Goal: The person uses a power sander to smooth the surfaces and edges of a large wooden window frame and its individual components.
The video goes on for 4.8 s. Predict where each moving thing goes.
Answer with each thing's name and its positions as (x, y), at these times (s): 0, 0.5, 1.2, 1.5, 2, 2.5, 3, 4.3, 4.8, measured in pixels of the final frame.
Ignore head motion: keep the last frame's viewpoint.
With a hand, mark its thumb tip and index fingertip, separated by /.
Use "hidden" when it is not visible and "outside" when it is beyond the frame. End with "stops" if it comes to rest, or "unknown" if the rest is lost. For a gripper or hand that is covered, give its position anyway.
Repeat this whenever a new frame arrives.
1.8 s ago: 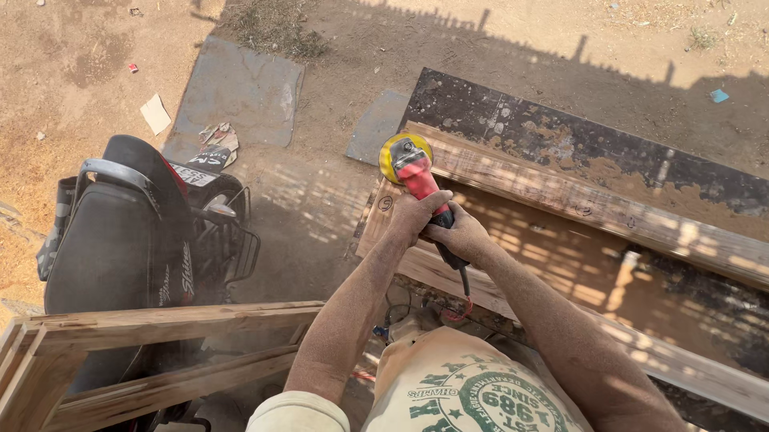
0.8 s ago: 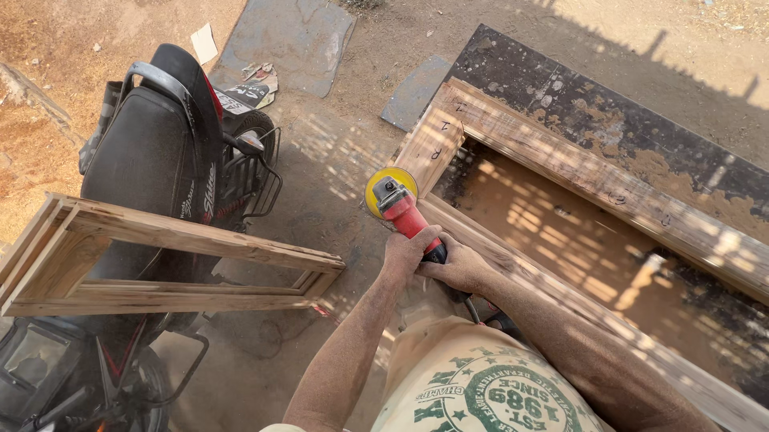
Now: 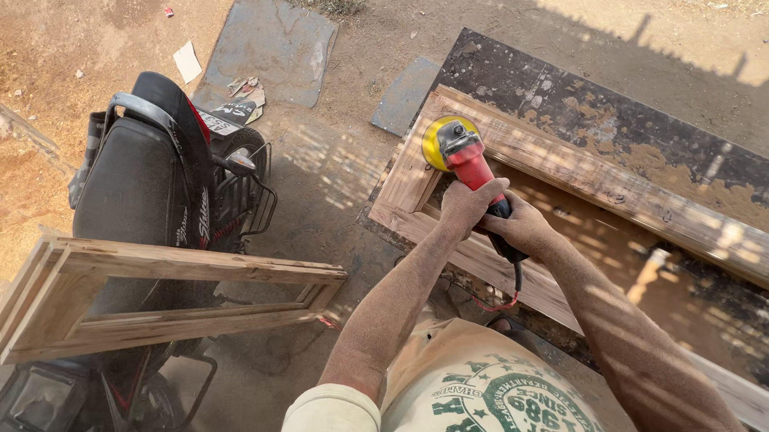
red power sander with yellow disc: (469, 166) (423, 213) (406, 228) (446, 161) (441, 172) (415, 208) (423, 237) (479, 155) (525, 183)
left hand: (502, 182)/(485, 194) (456, 224)/(447, 234) (439, 239)/(432, 244) (476, 176)/(465, 185) (473, 186)/(462, 198) (445, 222)/(437, 232) (453, 251)/(451, 263) (510, 180)/(492, 192) (549, 210)/(521, 215)
right hand: (474, 222)/(488, 200) (440, 267)/(454, 245) (431, 280)/(441, 253) (452, 217)/(467, 202) (449, 230)/(460, 216) (428, 266)/(433, 246) (443, 291)/(454, 263) (472, 215)/(495, 201) (504, 237)/(524, 226)

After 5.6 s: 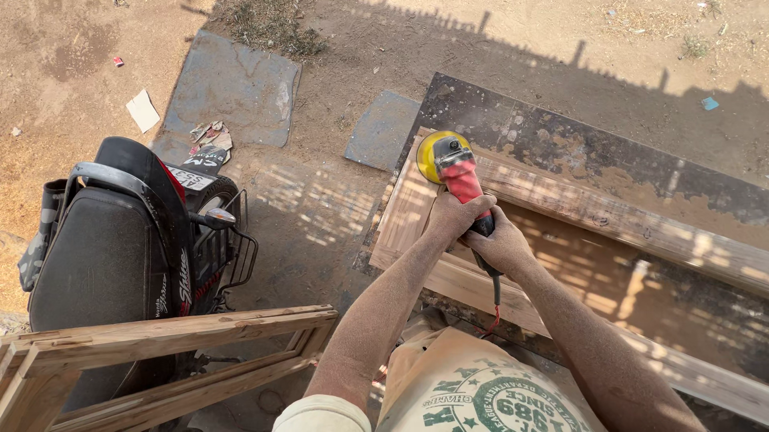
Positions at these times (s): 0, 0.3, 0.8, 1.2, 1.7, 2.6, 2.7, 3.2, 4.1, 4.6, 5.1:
red power sander with yellow disc: (460, 178) (493, 187) (538, 212) (568, 226) (615, 243) outside outside outside (723, 304) (637, 248) (560, 214)
left hand: (491, 200)/(473, 209) (525, 213)/(505, 221) (572, 243)/(547, 246) (600, 259)/(579, 263) (645, 277)/(631, 278) outside outside outside (744, 343)/(706, 333) (655, 287)/(633, 286) (582, 249)/(566, 248)
right hand: (462, 236)/(483, 211) (490, 247)/(511, 225) (532, 272)/(552, 252) (557, 286)/(575, 267) (597, 300)/(614, 283) (735, 342)/(753, 337) (756, 350)/outside outside (691, 351)/(692, 336) (604, 301)/(606, 292) (534, 270)/(544, 262)

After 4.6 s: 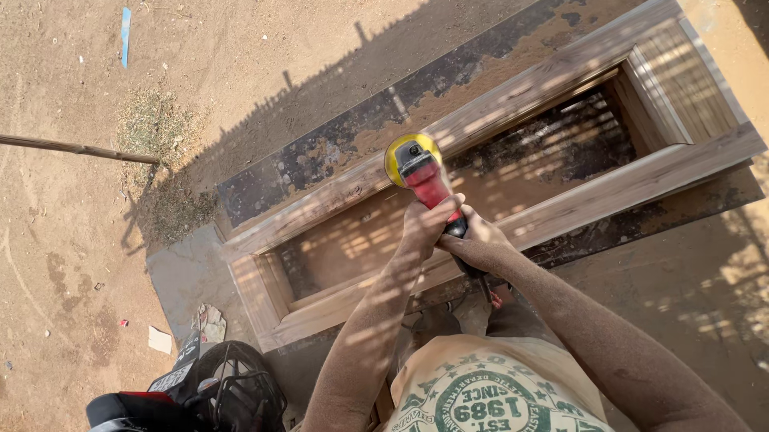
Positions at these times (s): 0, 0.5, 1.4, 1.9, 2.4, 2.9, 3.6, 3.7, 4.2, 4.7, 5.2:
red power sander with yellow disc: (425, 181) (354, 216) (276, 263) (235, 291) (251, 272) (356, 222) (455, 164) (438, 174) (292, 249) (212, 295) (323, 226)
left hand: (458, 198)/(455, 205) (382, 228)/(384, 231) (300, 267)/(307, 272) (256, 292)/(266, 296) (274, 271)/(283, 273) (381, 233)/(385, 239) (485, 204)/(483, 193) (468, 213)/(470, 199) (314, 259)/(318, 264) (233, 293)/(245, 292) (355, 232)/(361, 239)
right hand: (435, 243)/(457, 220) (367, 274)/(394, 246) (292, 315)/(317, 284) (256, 335)/(277, 300) (275, 315)/(289, 274) (388, 279)/(402, 234) (463, 232)/(475, 209) (446, 239)/(456, 213) (309, 301)/(329, 267) (242, 334)/(258, 291) (351, 273)/(363, 246)

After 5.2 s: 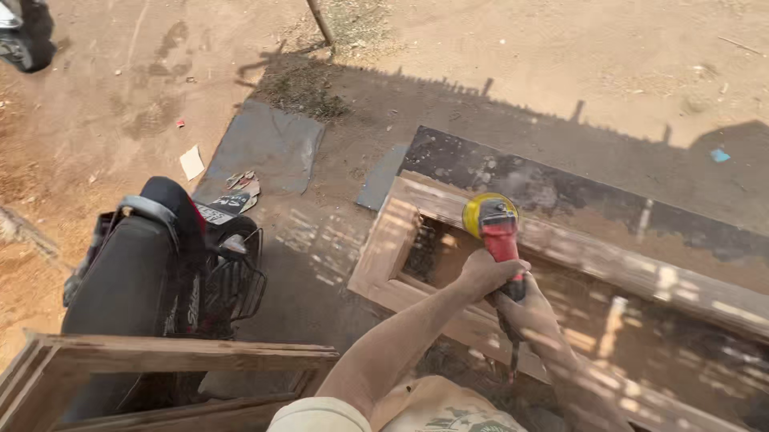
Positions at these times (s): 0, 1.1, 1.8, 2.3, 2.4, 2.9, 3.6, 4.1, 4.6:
red power sander with yellow disc: (499, 236) outside outside outside outside outside outside (507, 360) (402, 325)
left hand: (527, 269)/(512, 274) outside outside outside outside outside outside (531, 411)/(510, 394) (424, 354)/(417, 353)
right hand: (493, 295)/(509, 281) outside outside outside outside outside outside (480, 427)/(517, 404) (396, 395)/(423, 354)

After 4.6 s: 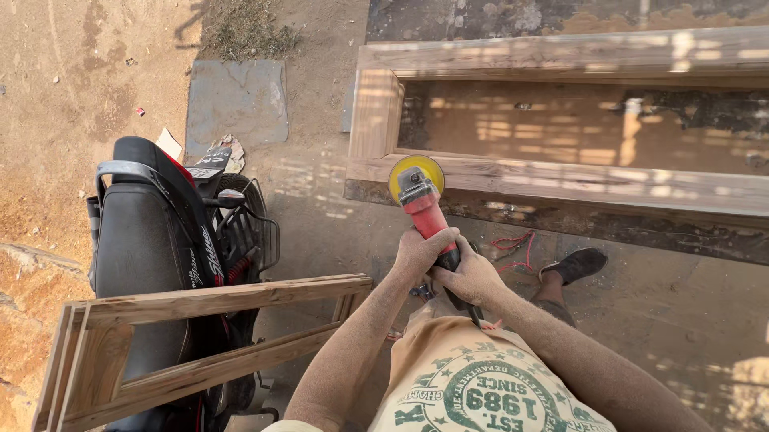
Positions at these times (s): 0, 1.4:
red power sander with yellow disc: (425, 212) (406, 123)
left hand: (452, 232)/(445, 237) (436, 128)/(432, 139)
right hand: (432, 276)/(452, 239) (417, 177)/(433, 137)

